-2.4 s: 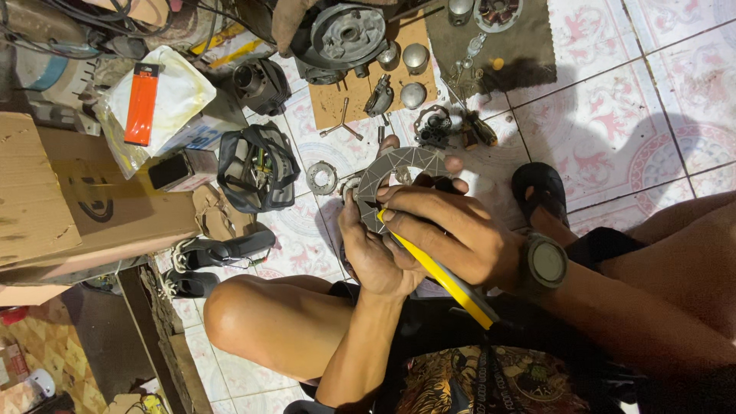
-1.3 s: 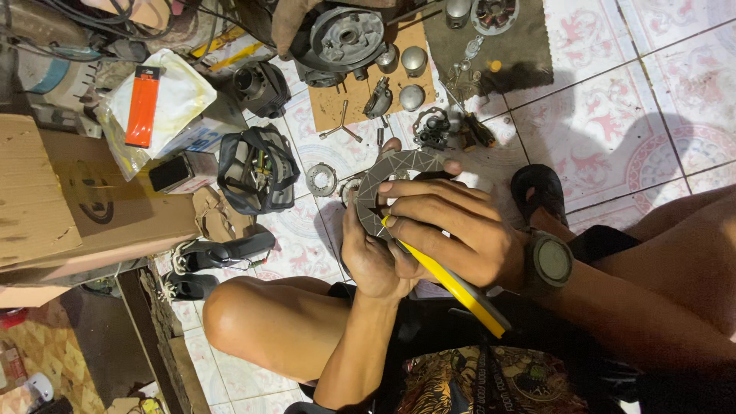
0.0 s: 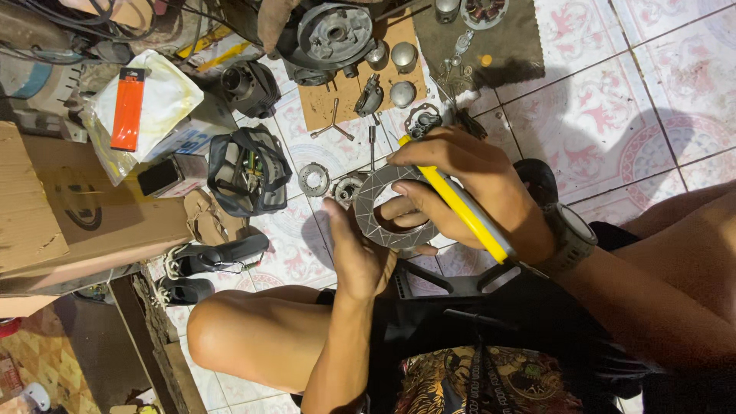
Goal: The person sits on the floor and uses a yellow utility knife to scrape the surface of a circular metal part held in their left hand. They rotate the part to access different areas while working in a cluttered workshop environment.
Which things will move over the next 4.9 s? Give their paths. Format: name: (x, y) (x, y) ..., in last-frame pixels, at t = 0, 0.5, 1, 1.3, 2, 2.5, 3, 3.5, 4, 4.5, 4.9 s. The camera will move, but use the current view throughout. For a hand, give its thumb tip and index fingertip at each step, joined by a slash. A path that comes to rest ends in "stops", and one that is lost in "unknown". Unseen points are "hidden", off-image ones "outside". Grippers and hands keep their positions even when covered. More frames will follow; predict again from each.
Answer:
grooved gray metal ring: (398, 207) (396, 208) (396, 208) (382, 205) (367, 214) (353, 216) (354, 224) (357, 227) stops
yellow utility knife: (458, 202) (444, 209) (450, 199) (476, 217) (460, 260) (443, 275) (435, 295) (431, 295) (429, 294) (429, 304) (433, 307)
left hand: (329, 208)/(401, 178) (369, 211)/(395, 183) (350, 204)/(408, 180) (319, 204)/(413, 177) (311, 213)/(351, 156) (291, 220)/(342, 168) (287, 218)/(336, 192) (307, 224)/(352, 185) (309, 223)/(350, 187) (313, 225)/(353, 191) (318, 219)/(354, 192)
right hand: (401, 190)/(398, 162) (391, 190)/(390, 170) (394, 184)/(401, 167) (438, 210)/(422, 149) (393, 253)/(387, 232) (376, 268)/(376, 244) (369, 292)/(366, 266) (371, 284)/(369, 262) (370, 282)/(370, 260) (374, 285)/(371, 264) (377, 286)/(375, 269)

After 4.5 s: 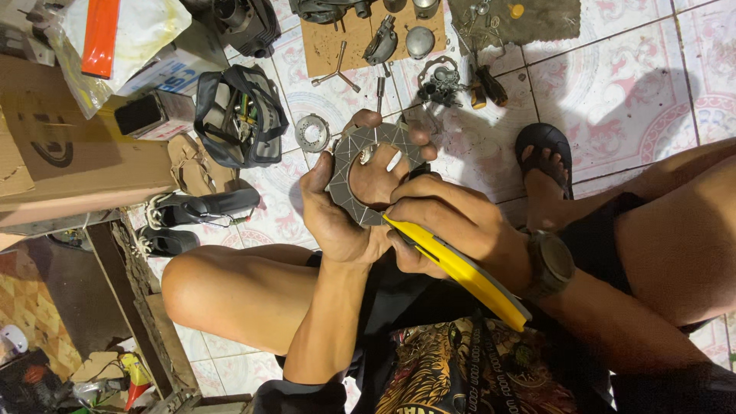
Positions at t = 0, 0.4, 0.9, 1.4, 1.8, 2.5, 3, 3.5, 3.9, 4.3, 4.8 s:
yellow utility knife: (458, 267) (462, 271) (469, 278) (476, 280) (479, 280) (501, 263) (485, 287) (471, 281) (469, 282) (474, 286) (474, 279)
left hand: (326, 167)/(375, 130) (331, 160)/(377, 131) (333, 161)/(384, 131) (335, 160)/(385, 131) (336, 159)/(390, 131) (327, 163)/(382, 131) (329, 176)/(382, 136) (326, 171)/(374, 151) stops
right hand: (394, 241)/(392, 217) (397, 243)/(395, 224) (401, 248)/(399, 228) (407, 249)/(398, 232) (405, 256)/(400, 237) (414, 249)/(414, 223) (409, 268)/(403, 235) (400, 260)/(397, 233) (402, 256)/(395, 231) (404, 255)/(396, 235) (404, 245)/(394, 231)

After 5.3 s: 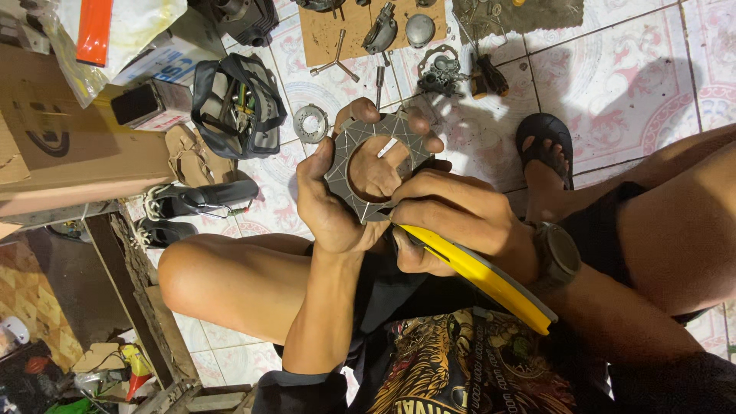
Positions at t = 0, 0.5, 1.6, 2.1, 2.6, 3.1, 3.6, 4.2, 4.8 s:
yellow utility knife: (475, 271) (482, 269) (478, 272) (473, 261) (471, 259) (469, 255) (475, 257) (484, 254) (468, 257)

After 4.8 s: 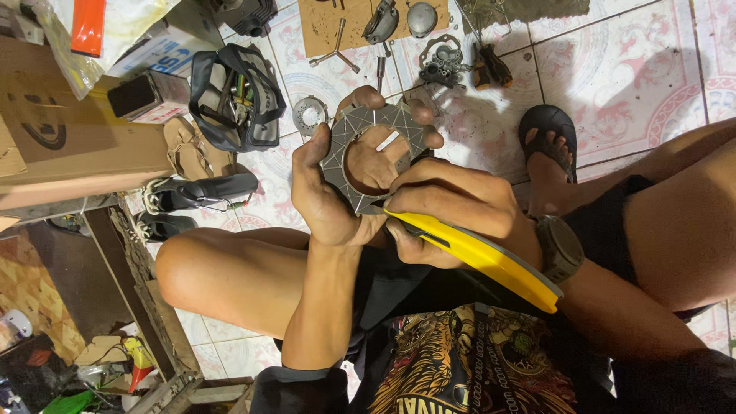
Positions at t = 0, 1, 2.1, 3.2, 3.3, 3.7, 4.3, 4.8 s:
yellow utility knife: (471, 251) (477, 262) (485, 260) (478, 247) (480, 244) (483, 247) (484, 239) (479, 237)
left hand: (325, 134)/(375, 115) (333, 133)/(383, 115) (339, 131)/(395, 115) stops
right hand: (396, 233)/(391, 209) (396, 233)/(395, 220) (399, 231)/(396, 223) (393, 227)/(385, 206) (396, 230)/(387, 206) (397, 229)/(388, 215) (393, 227)/(389, 205) (386, 220)/(386, 202)

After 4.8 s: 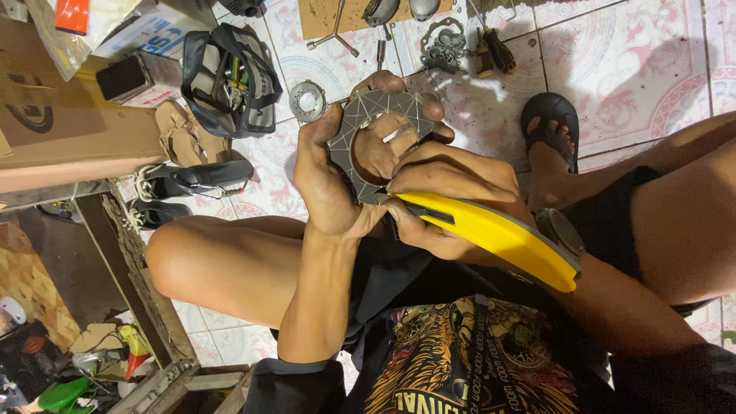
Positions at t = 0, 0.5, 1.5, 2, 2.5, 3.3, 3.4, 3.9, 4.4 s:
yellow utility knife: (485, 228) (487, 224) (485, 221) (487, 224) (488, 224) (492, 210) stops

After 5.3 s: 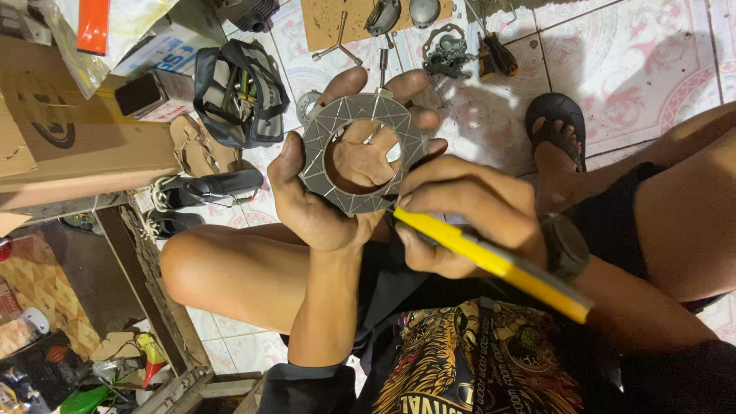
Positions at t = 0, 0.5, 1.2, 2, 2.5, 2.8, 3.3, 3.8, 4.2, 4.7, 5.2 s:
yellow utility knife: (488, 256) (480, 283) (469, 282) (458, 277) (458, 274) (463, 281) (473, 285) (476, 286) (473, 286) (477, 287) (470, 284)
left hand: (294, 146)/(363, 85) (290, 156)/(347, 97) (283, 157)/(336, 98) (283, 157)/(332, 105) (292, 159)/(339, 108) (291, 160)/(341, 107) (290, 157)/(340, 102) (289, 151)/(339, 107) (290, 153)/(340, 106) (294, 161)/(346, 108) (292, 165)/(348, 111)
right hand: (401, 240)/(406, 206) (395, 249)/(399, 228) (391, 243)/(394, 225) (379, 240)/(381, 221) (383, 239)/(387, 218) (385, 236)/(389, 222) (391, 238)/(401, 226) (388, 242)/(397, 227) (385, 245)/(396, 228) (387, 245)/(399, 227) (386, 245)/(393, 221)

